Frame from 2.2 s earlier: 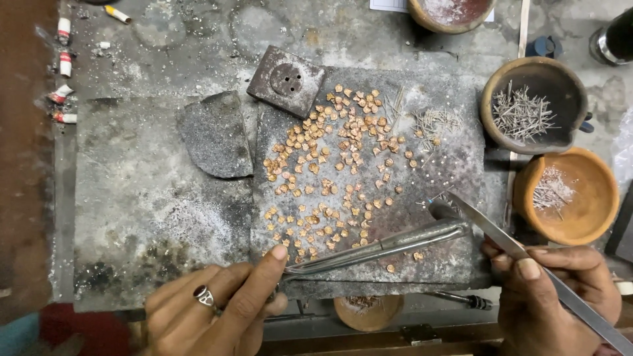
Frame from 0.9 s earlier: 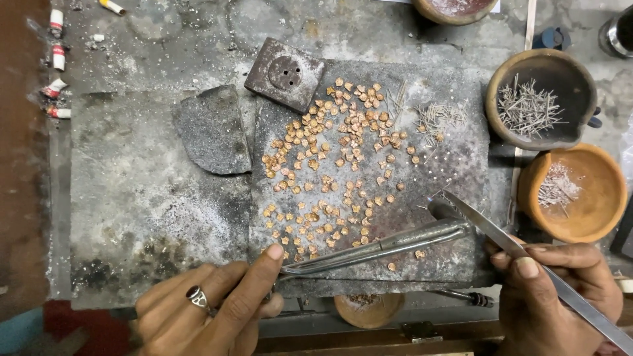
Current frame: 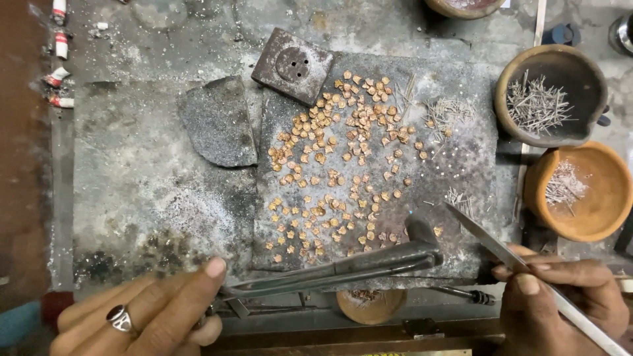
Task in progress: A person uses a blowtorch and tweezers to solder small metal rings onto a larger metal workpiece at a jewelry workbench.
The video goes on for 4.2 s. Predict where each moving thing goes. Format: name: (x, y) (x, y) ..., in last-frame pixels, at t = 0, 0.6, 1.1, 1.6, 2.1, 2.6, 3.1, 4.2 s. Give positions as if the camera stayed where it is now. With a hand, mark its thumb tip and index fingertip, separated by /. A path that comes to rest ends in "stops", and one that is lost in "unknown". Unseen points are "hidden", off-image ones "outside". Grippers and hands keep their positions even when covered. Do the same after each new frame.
metal blowtorch: (331, 274) (357, 282) (362, 287) (364, 286) (364, 282) (365, 283) (365, 283) (326, 267)
left hand: (211, 285)/(217, 257) (255, 295)/(256, 267) (244, 290)/(260, 266) (249, 289)/(264, 265) (259, 294)/(266, 265) (259, 291)/(267, 266) (258, 292)/(267, 266) (189, 286)/(192, 253)
right hand: (531, 270)/(545, 273) (528, 278)/(538, 276) (525, 284)/(529, 276) (522, 284)/(530, 275) (523, 280)/(530, 274) (523, 281)/(532, 274) (523, 280)/(531, 273) (523, 272)/(531, 267)

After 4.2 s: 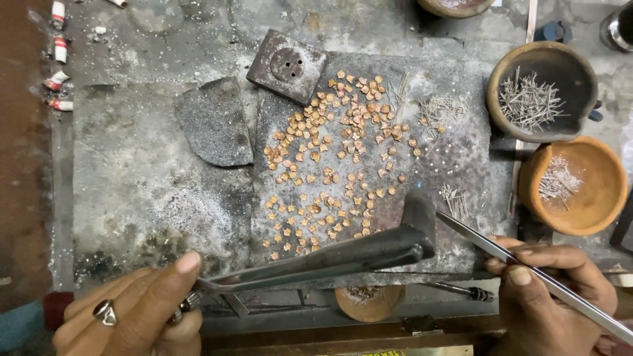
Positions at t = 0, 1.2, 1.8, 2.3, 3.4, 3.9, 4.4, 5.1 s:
metal blowtorch: (321, 264) (329, 254) (331, 256) (335, 256) (366, 261) (327, 234) (324, 249) (347, 238)
long steel tweezers: (529, 271) (552, 281) (541, 296) (546, 281) (520, 272) (523, 264) (543, 280) (542, 260)
left hand: (186, 284)/(189, 251) (208, 281)/(210, 246) (206, 271)/(216, 249) (206, 274)/(225, 254) (267, 287)/(267, 253) (196, 272)/(207, 244) (217, 295)/(207, 244) (232, 258)/(243, 241)
right hand: (517, 267)/(525, 262) (559, 292)/(574, 284) (572, 311)/(533, 303) (551, 293)/(546, 308) (521, 281)/(536, 278) (524, 265)/(537, 265) (548, 282)/(557, 283) (541, 265)/(563, 263)

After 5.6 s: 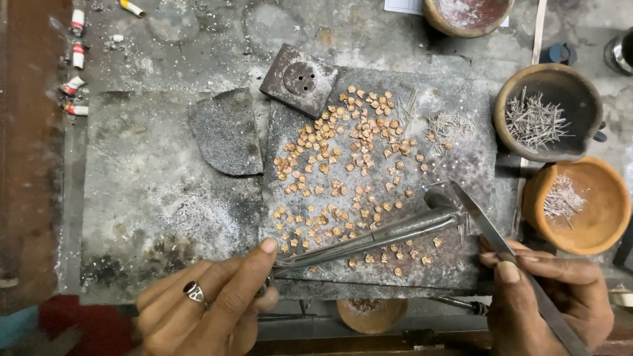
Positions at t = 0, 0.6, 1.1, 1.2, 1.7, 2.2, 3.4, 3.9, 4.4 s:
metal blowtorch: (364, 242) (369, 242) (369, 245) (369, 246) (340, 249) (353, 294) (358, 293) (374, 299) (374, 300)
long steel tweezers: (514, 265) (513, 265) (512, 266) (513, 267) (507, 278) (510, 313) (506, 299) (494, 308) (493, 309)
left hand: (263, 273)/(271, 245) (277, 280)/(277, 242) (276, 281)/(277, 245) (275, 280)/(276, 247) (208, 277)/(227, 254) (223, 293)/(240, 273) (246, 303)/(253, 273) (261, 299)/(274, 276) (256, 294)/(275, 276)
right hand: (509, 260)/(527, 268) (508, 259)/(526, 268) (509, 260)/(527, 270) (508, 262)/(526, 270) (497, 276)/(518, 282) (539, 334)/(501, 324) (538, 323)/(494, 308) (524, 336)/(499, 323) outside/(521, 330)

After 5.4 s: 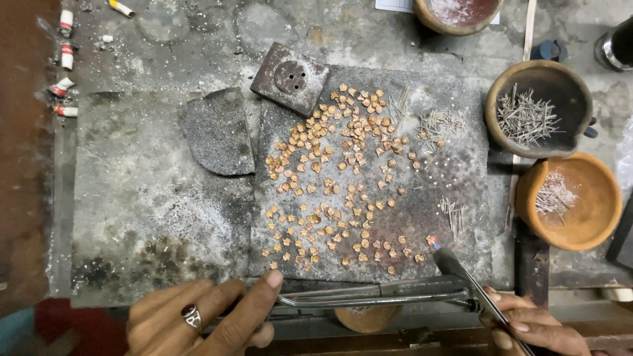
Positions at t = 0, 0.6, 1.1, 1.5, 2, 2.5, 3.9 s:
metal blowtorch: (370, 295) (369, 302) (294, 260) (301, 258) (321, 259) (346, 259) (384, 240)
long steel tweezers: (491, 305) (491, 304) (490, 306) (529, 310) (527, 298) (523, 294) (525, 262)
left hand: (261, 298)/(272, 273) (269, 308)/(269, 280) (175, 313)/(167, 258) (193, 315)/(187, 265) (197, 281)/(207, 260) (233, 272)/(243, 255) (301, 267)/(293, 241)
right hand: (528, 346)/(516, 323) (520, 334)/(505, 325) (511, 350)/(517, 329) (533, 344)/(544, 321) (529, 317)/(542, 310) (530, 309)/(545, 307) (522, 255)/(534, 258)

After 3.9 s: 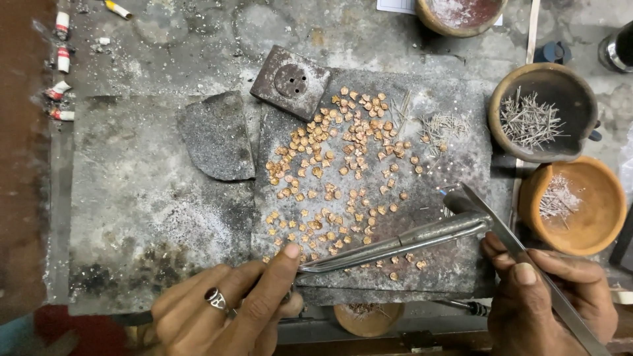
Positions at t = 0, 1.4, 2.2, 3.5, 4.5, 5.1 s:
metal blowtorch: (388, 247) (324, 276) (342, 318) (344, 321) (336, 328) (346, 318)
long steel tweezers: (529, 267) (508, 290) (499, 306) (495, 316) stops
left hand: (303, 275)/(295, 249) (205, 287)/(209, 266) (227, 320)/(236, 293) (234, 325)/(239, 296) (205, 321)/(223, 300) (238, 315)/(243, 295)
right hand: (526, 260)/(538, 263) (513, 309)/(529, 305) (508, 321)/(520, 319) (507, 340)/(519, 335) stops

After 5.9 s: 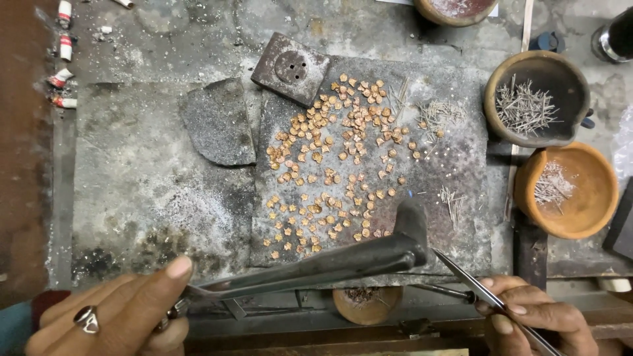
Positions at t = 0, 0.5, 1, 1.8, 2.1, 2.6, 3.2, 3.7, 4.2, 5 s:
metal blowtorch: (312, 271) (322, 263) (340, 255) (372, 238) (402, 230) (407, 225) (413, 221) (421, 213) stops
long steel tweezers: (494, 301) (548, 291) (552, 263) (546, 261) (547, 256) (549, 252) stops
left hand: (180, 298)/(181, 254) (197, 282)/(204, 252) (226, 266)/(232, 245) (270, 260)/(273, 233) (304, 255)/(301, 229) (314, 245)/(309, 223) (318, 247)/(314, 222) (329, 255)/(327, 220) stops
right hand: (505, 321)/(516, 317) (552, 307)/(562, 294) (546, 261)/(559, 257) (547, 265)/(562, 265) (542, 250)/(554, 254) (546, 247)/(560, 249) stops

